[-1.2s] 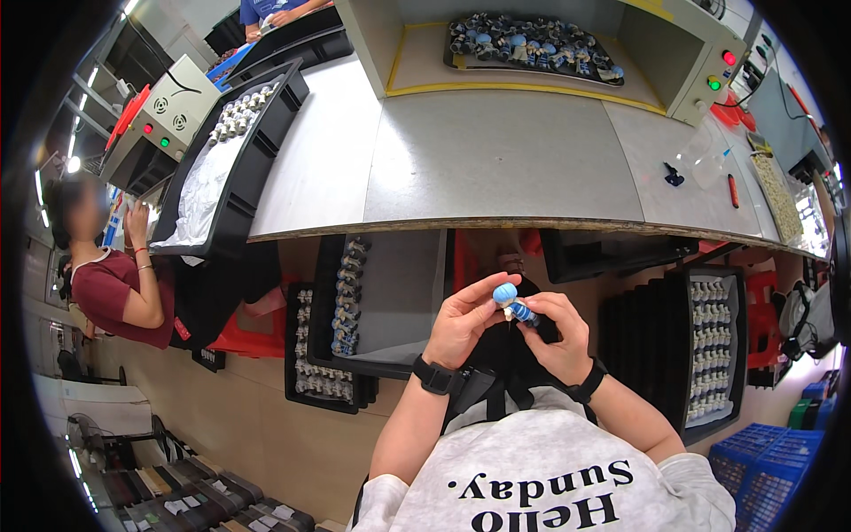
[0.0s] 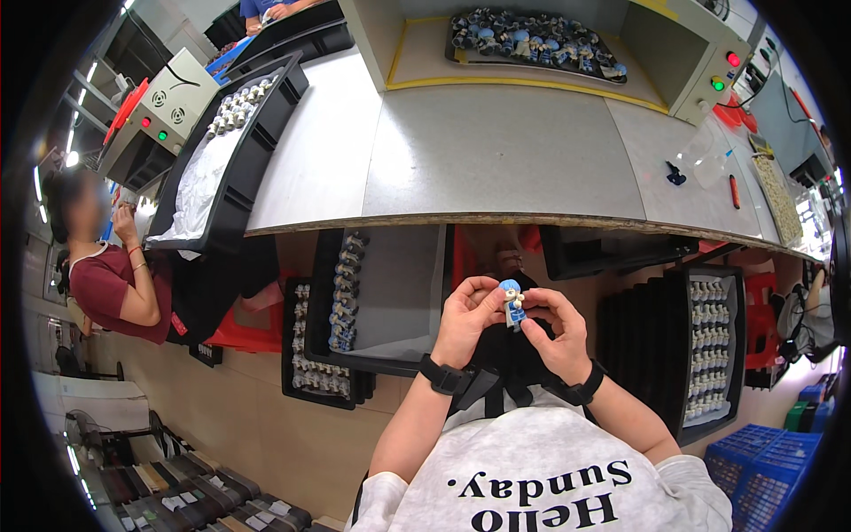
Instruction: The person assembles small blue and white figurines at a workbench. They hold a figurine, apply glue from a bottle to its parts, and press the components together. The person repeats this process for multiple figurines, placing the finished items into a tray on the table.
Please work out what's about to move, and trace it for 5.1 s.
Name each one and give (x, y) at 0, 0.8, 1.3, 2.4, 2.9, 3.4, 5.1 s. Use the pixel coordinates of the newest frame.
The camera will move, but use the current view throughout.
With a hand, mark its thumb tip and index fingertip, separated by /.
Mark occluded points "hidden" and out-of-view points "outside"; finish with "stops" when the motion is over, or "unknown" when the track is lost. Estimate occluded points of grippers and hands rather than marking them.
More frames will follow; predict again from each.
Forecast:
blue and white figurine: (513, 305) (528, 303) (525, 310) (517, 308) (537, 291) (546, 303) (543, 313)
translucent glue bottle with blue nozzle: (711, 168) (711, 168) (711, 168) (711, 168) (716, 179) (623, 269) (609, 302)
left hand: (498, 290)/(498, 283) (520, 312)/(522, 302) (515, 313)/(514, 305) (507, 303)/(511, 299) (521, 292)/(524, 287) (531, 308)/(532, 306) (527, 322)/(529, 320)
right hand: (522, 323)/(528, 294) (530, 313)/(536, 299) (529, 317)/(535, 303) (706, 203)/(732, 201) (705, 182)/(708, 175) (619, 281)/(608, 252) (609, 314)/(599, 291)

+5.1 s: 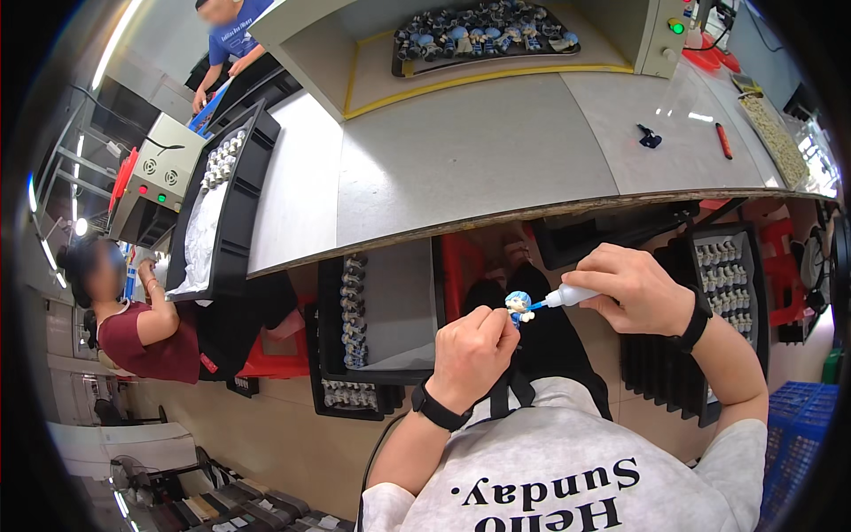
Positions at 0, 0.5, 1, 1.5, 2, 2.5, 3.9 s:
translucent glue bottle with blue nozzle: (570, 295) (568, 297) (567, 294) (565, 291) (693, 125) (704, 130) (704, 130)
left hand: (504, 322)/(505, 321) (506, 323)/(507, 321) (504, 320)/(505, 318) (505, 318)/(506, 316) (491, 308)/(492, 305) (502, 308)/(507, 302) (522, 328)/(517, 313)
right hand: (590, 303)/(572, 282) (594, 299)/(573, 282) (589, 301)/(573, 283) (589, 294)/(573, 278) (677, 136)/(688, 124) (701, 127)/(718, 121) (533, 326)/(538, 307)

